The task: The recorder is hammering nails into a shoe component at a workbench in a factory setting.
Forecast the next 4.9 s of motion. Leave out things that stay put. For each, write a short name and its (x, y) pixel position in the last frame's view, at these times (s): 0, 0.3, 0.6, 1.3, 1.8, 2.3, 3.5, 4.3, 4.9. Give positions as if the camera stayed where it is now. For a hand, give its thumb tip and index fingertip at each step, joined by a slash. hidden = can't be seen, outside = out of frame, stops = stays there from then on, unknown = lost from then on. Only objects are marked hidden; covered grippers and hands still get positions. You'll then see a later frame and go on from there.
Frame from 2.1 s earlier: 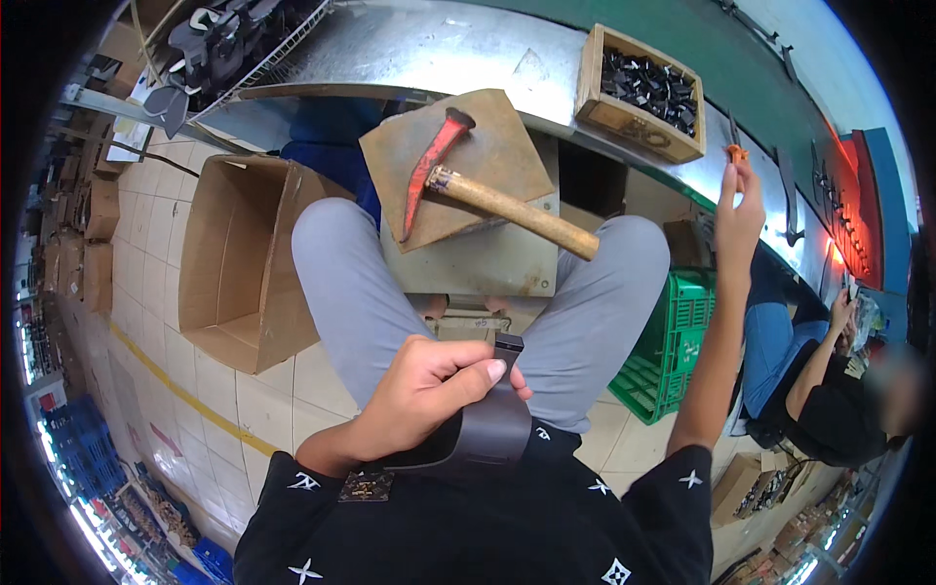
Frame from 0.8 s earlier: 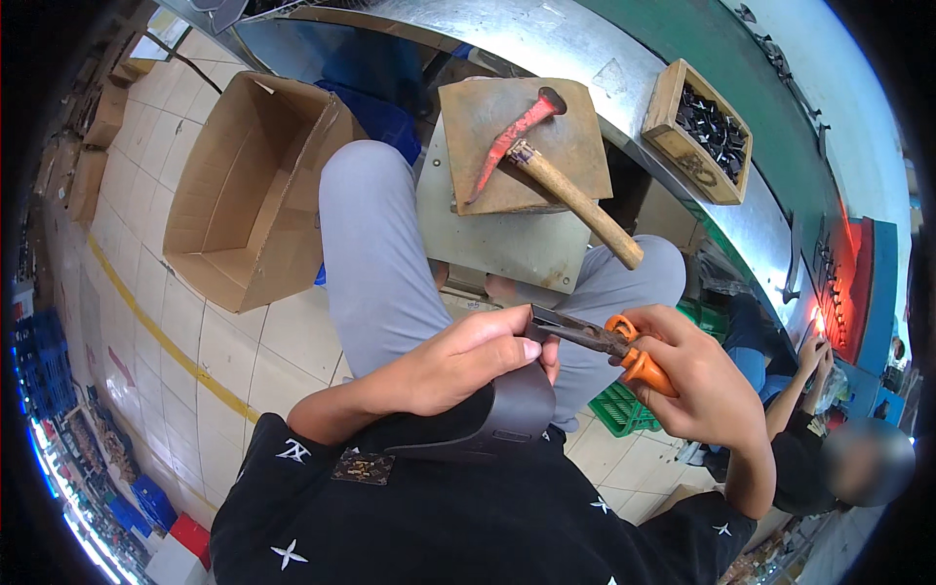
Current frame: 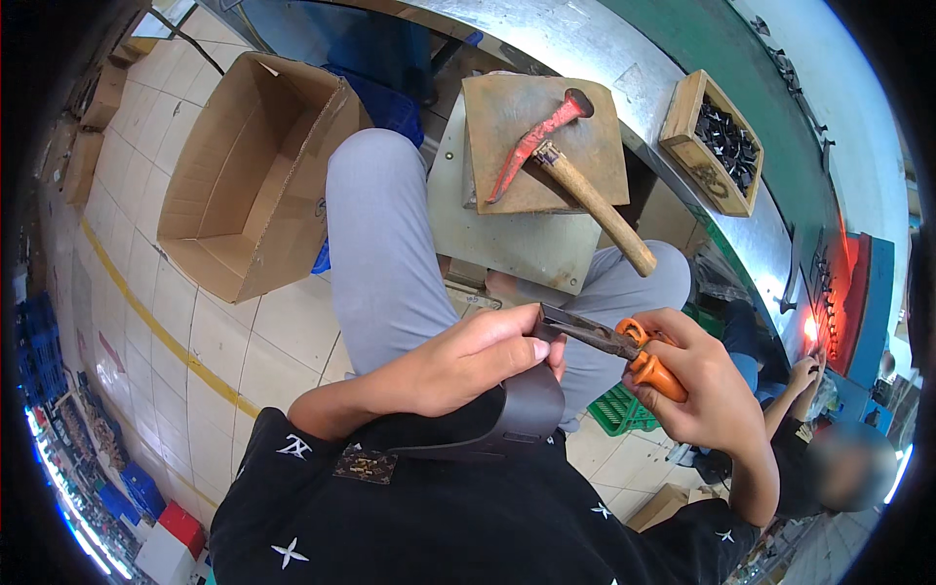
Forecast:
orange-handled pliers: (626, 348) (628, 357) (626, 360) (790, 243) (660, 355) (659, 364) (767, 243) (770, 229) (770, 229)
dark heeled shoe sole: (526, 405) (529, 405) (526, 406) (547, 420) (573, 417) (572, 427) (557, 419) outside outside
dark heeled shoe sole: (793, 269) (793, 269) (793, 269) (793, 269) (793, 269) (793, 269) (793, 269) (793, 269) (852, 187)
left hand: (545, 344)/(554, 362) (540, 345)/(546, 358) (536, 344)/(541, 355) (572, 357)/(580, 378) (615, 360)/(604, 372) (614, 369)/(601, 386) (617, 361)/(593, 378) unknown
right hand: (640, 391)/(641, 367) (640, 400)/(636, 385) (644, 405)/(636, 391) (776, 250)/(774, 251) (662, 403)/(668, 372) (659, 408)/(664, 380) (757, 246)/(758, 245) (788, 299)/(798, 306) (827, 202)/(805, 183)

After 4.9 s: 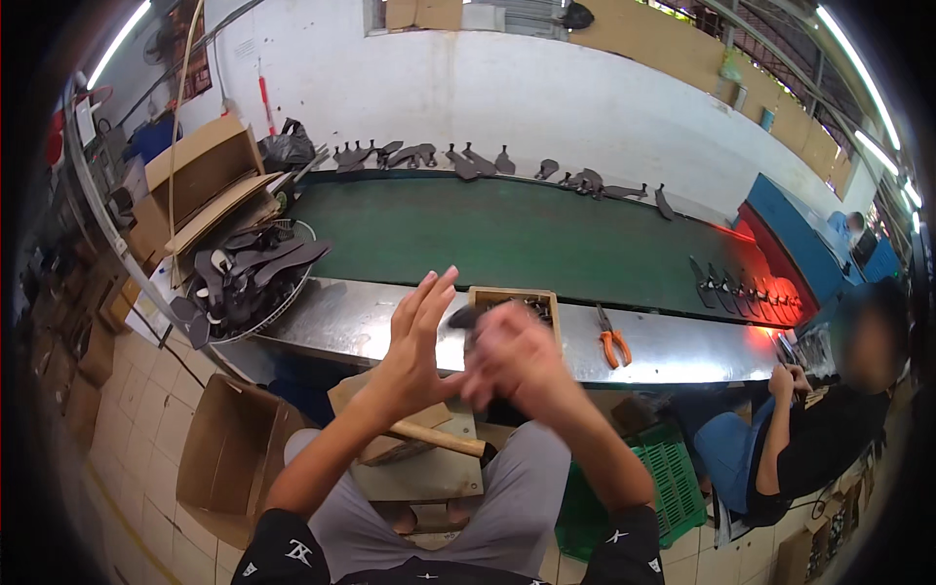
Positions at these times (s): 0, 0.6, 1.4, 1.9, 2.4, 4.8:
red-headed hammer: (417, 433) (478, 433) (550, 453) (554, 434) (500, 399) (401, 390)
dark heeled shoe sole: (468, 316) (364, 442) (391, 446) stops
small black heel tip: hidden hidden hidden (492, 314) (412, 404) (379, 391)
left hand: (472, 358)/(456, 291) (369, 378)/(359, 352) (494, 310)/(488, 308) (481, 311)/(483, 312) (429, 426)/(393, 367) (394, 402)/(392, 386)
right hand: (490, 332)/(483, 333) (504, 465)/(502, 442) (529, 454)/(516, 457) (531, 430)/(514, 429) (449, 422)/(444, 404) (414, 419)/(416, 391)

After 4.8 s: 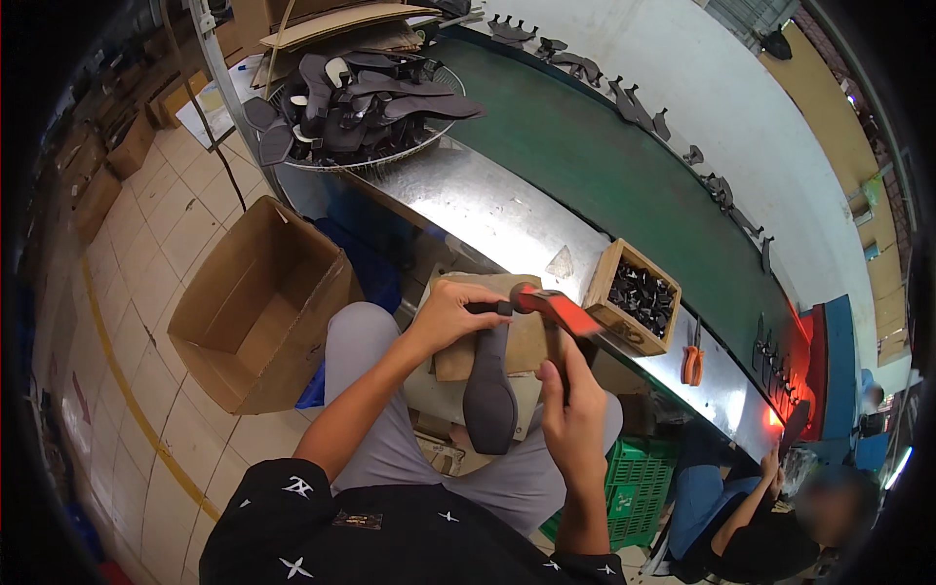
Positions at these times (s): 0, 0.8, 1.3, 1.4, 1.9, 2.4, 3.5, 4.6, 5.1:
red-headed hammer: (556, 333) (669, 369) (579, 355) (558, 350) (561, 358) (610, 351) (502, 348) stops
dark heeled shoe sole: (490, 380) (491, 378) (491, 378) (489, 380) (489, 379) (484, 382) outside (483, 552) (474, 105)
small black heel tip: (503, 309) (503, 310) (503, 310) (503, 310) (503, 310) (508, 313) (529, 556) (509, 490) hidden
left hand: (500, 320)/(505, 301) (449, 324)/(413, 228) (495, 340)/(495, 272) (493, 350)/(498, 292) (494, 347)/(496, 294) (496, 335)/(506, 296) (517, 566)/(504, 575) (498, 518)/(479, 516) (374, 79)/(371, 76)
right hand: (543, 365)/(555, 333) (647, 390)/(643, 370) (568, 383)/(573, 359) (546, 379)/(557, 358) (545, 393)/(559, 364) (584, 372)/(587, 354) (538, 581)/(534, 541) (537, 556)/(497, 529) (617, 453)/(599, 455)

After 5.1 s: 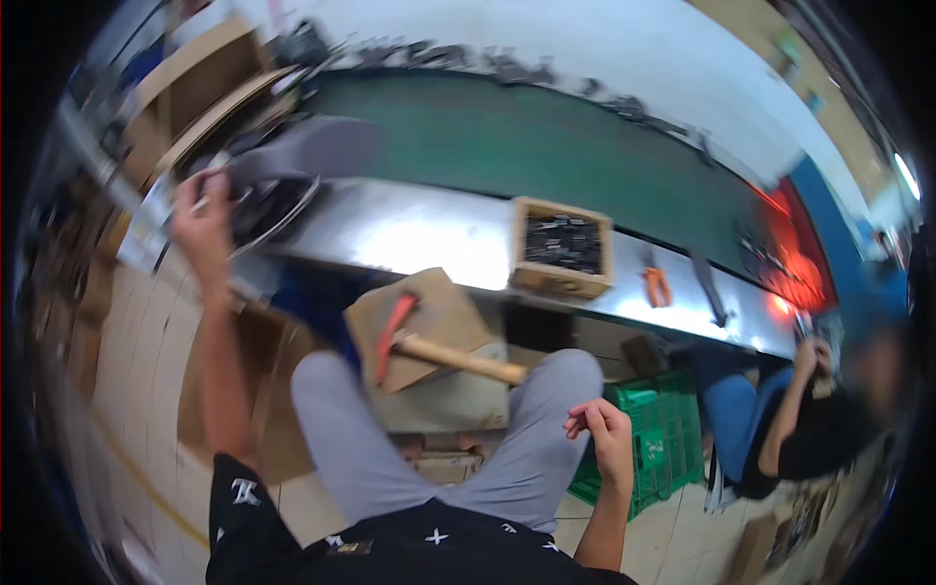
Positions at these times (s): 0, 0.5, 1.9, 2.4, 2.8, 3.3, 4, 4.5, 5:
red-headed hammer: (429, 351) (429, 351) (622, 409) (620, 396) (706, 449) (729, 463) (601, 379) (541, 355) (490, 272)
dark heeled shoe sole: (708, 287) (694, 278) (412, 371) stops
small black heel tip: hidden hidden hidden hidden hidden hidden (484, 369) (404, 377) (399, 330)
left hand: (214, 176)/(216, 172) (302, 182)/(292, 156) (520, 231)/(522, 227) (540, 238)/(533, 231) (536, 242)/(535, 230) (536, 236)/(540, 232) (460, 369)/(471, 346) (432, 394)/(443, 360) (392, 300)/(365, 265)
right hand: (586, 404)/(570, 413) (701, 302)/(713, 301) (587, 410)/(579, 419) (584, 399)/(585, 379) (648, 446)/(646, 388) (667, 478)/(642, 425) (514, 387)/(516, 350) (467, 394)/(469, 369) (455, 331)/(457, 314)

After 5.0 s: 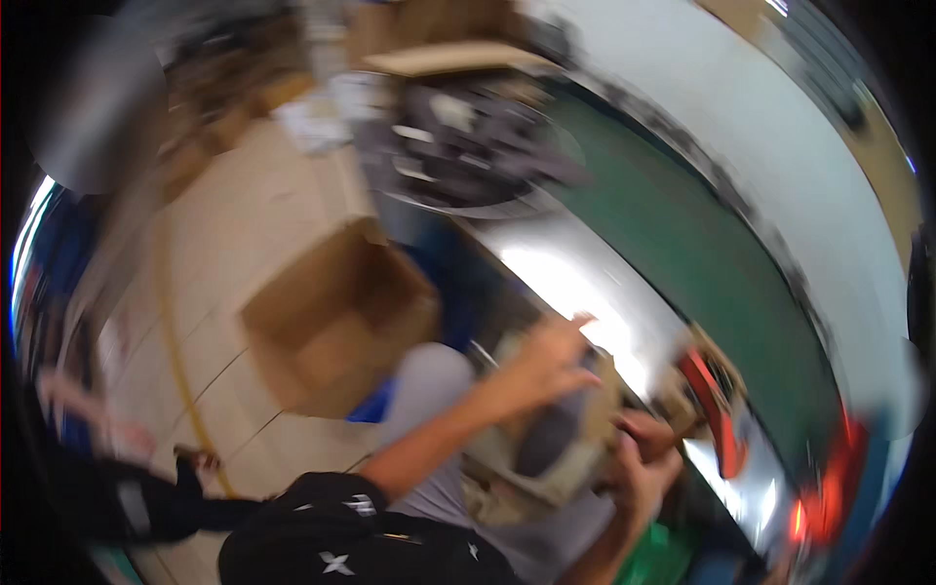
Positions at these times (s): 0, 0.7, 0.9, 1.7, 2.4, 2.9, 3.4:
red-headed hammer: (687, 417) (638, 362) (645, 380) (624, 373) (647, 399) (630, 395) (662, 401)
dark heeled shoe sole: (553, 424) (547, 441) (565, 451) (560, 449) stops
small black heel tip: (598, 416) (588, 366) (610, 379) (602, 373) stops
left hand: (593, 376)/(593, 331) (585, 379)/(590, 359) (602, 393)/(605, 372) (590, 387)/(601, 369) (600, 386)/(606, 367) (599, 385)/(607, 369) (590, 390)/(603, 347)
right hand: (623, 436)/(632, 424) (606, 380)/(611, 366) (618, 392)/(621, 380) (610, 388)/(615, 373) (634, 435)/(639, 411) (623, 432)/(628, 412) (644, 445)/(657, 416)

